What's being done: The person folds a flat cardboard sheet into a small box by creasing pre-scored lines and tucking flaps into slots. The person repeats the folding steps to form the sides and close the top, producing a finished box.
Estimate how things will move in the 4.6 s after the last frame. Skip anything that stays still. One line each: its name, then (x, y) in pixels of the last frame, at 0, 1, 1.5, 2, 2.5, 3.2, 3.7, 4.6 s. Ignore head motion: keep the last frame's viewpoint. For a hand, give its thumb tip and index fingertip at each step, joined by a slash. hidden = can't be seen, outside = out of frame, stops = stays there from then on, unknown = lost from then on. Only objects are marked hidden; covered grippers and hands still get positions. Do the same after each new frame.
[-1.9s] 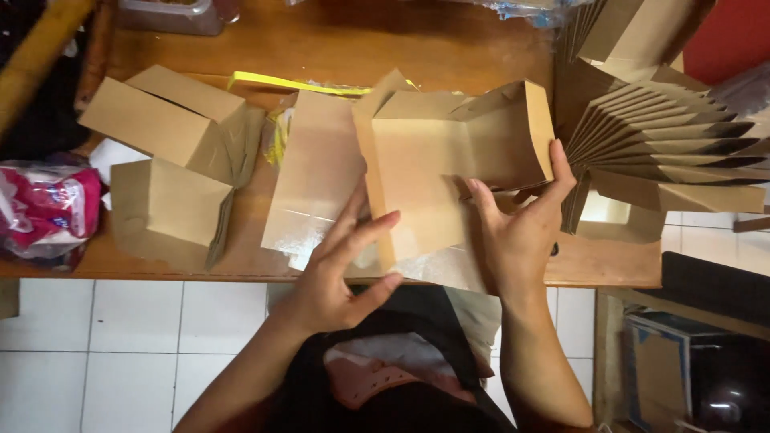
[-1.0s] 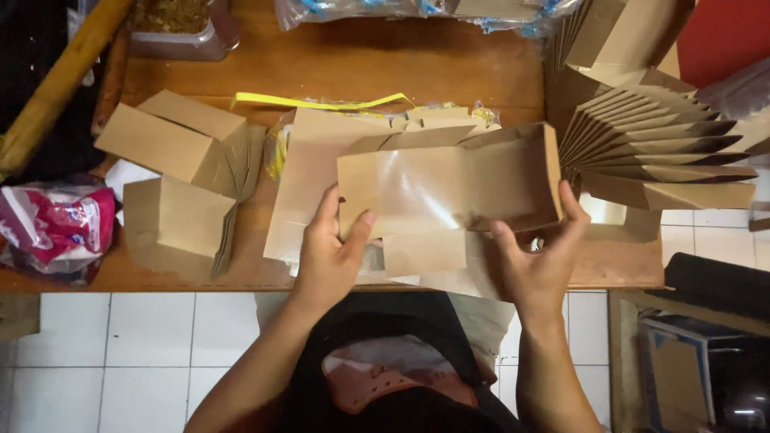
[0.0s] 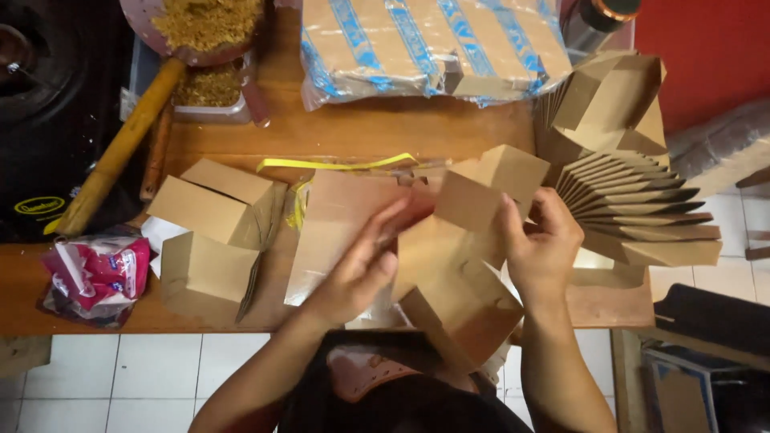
brown cardboard folding box: (467, 250) (426, 244) (459, 220) (439, 234) (441, 222) (436, 212) (462, 215) (451, 233)
left hand: (391, 256)/(404, 194) (390, 212)/(384, 182) (429, 251)/(428, 222) (446, 223)/(450, 211) (455, 236)/(458, 229) (461, 243)/(460, 228) (496, 257)/(488, 249) (493, 264)/(482, 262)
right hand: (508, 206)/(517, 198) (439, 237)/(465, 181) (453, 246)/(545, 210) (491, 245)/(515, 250) (503, 224)/(501, 223) (479, 229)/(482, 228) (500, 254)/(508, 249) (511, 259)/(510, 255)

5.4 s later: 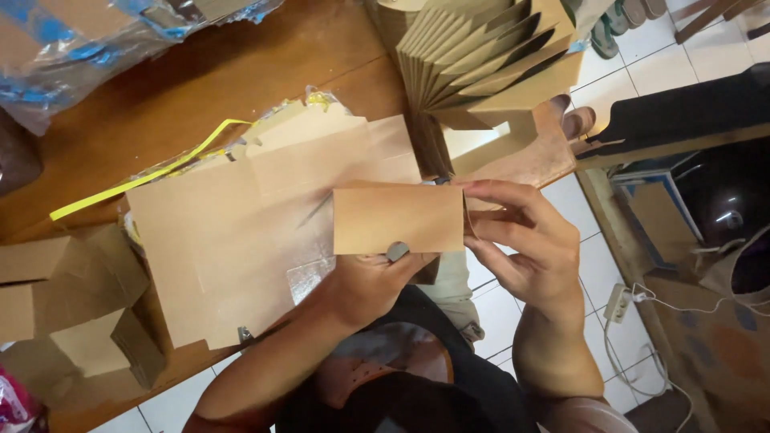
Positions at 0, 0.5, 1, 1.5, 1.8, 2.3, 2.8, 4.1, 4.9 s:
brown cardboard folding box: (397, 225) (374, 230) (253, 222) (205, 228) (198, 222) (229, 223) (239, 240) (208, 182) (317, 182)
left hand: (443, 234)/(435, 232) (425, 238)/(418, 243) (315, 226)/(307, 262) (259, 221)/(255, 267) (260, 220)/(259, 228) (274, 217)/(271, 261) (285, 231)/(282, 273) (265, 248)/(248, 188) (247, 270)/(154, 269)
right hand: (462, 231)/(463, 230) (449, 227)/(452, 225) (317, 215)/(317, 209) (268, 205)/(266, 203) (257, 206)/(257, 209) (290, 204)/(290, 204) (288, 213)/(291, 212) (264, 184)/(282, 178) (360, 136)/(375, 157)

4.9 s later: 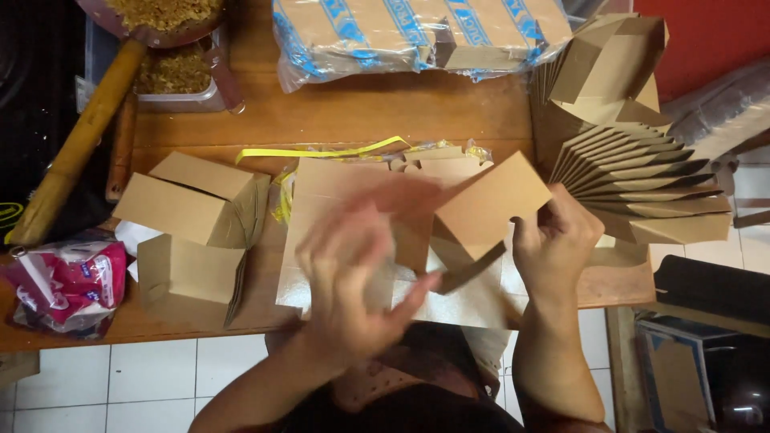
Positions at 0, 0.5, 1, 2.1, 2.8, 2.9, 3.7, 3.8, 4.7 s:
brown cardboard folding box: (472, 223) (469, 181) (463, 182) (454, 196) (452, 193) (454, 192) (443, 183) (442, 183) (433, 178)
left hand: (434, 275)/(386, 244) (412, 224)/(420, 206) (425, 234)/(416, 215) (428, 245)/(434, 237) (422, 240)/(423, 235) (421, 236)/(424, 233) (423, 235)/(429, 235) (421, 233)/(427, 232) (400, 209)/(389, 206)
right hand: (530, 204)/(538, 225) (458, 235)/(471, 214) (468, 222)/(469, 216) (458, 246)/(468, 239) (451, 239)/(453, 234) (448, 243)/(450, 234) (450, 234)/(462, 226) (450, 232)/(460, 225) (425, 204)/(428, 200)

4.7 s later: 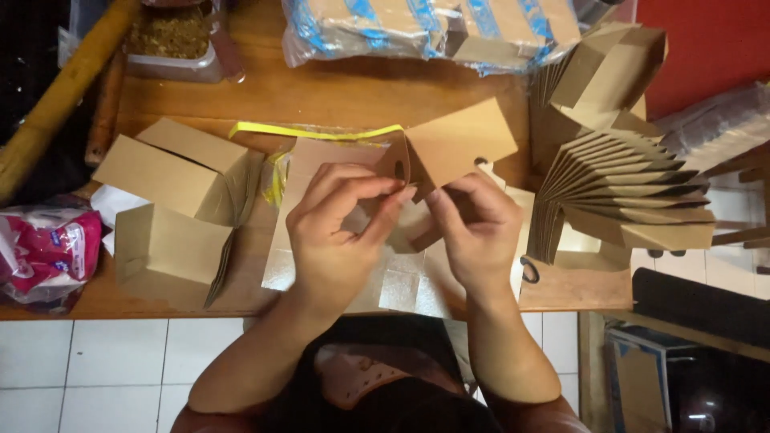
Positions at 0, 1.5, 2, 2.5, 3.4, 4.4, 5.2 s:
brown cardboard folding box: (443, 162) (390, 232) (442, 228) (438, 258) (446, 227) (457, 228) (422, 209)
left hand: (409, 190)/(399, 185) (328, 178)/(328, 118) (373, 239)/(411, 207) (372, 310)/(376, 230) (386, 293)/(394, 215) (420, 264)/(409, 191) (372, 242)/(350, 185)
right hand: (429, 190)/(433, 187) (438, 217)/(465, 156) (470, 278)/(487, 187) (494, 330)/(468, 250) (524, 246)/(479, 245) (433, 249)/(449, 192) (422, 223)/(437, 235)

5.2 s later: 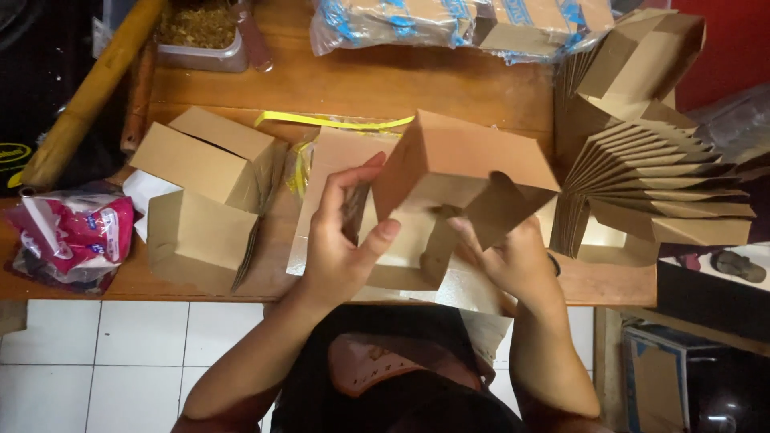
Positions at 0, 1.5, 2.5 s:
brown cardboard folding box: (448, 198) (431, 199) (425, 205)
left hand: (400, 229)/(377, 173) (380, 208)/(369, 173) (379, 203)/(367, 175)
right hand: (446, 212)/(461, 225) (438, 228)/(447, 233) (439, 233)/(447, 241)

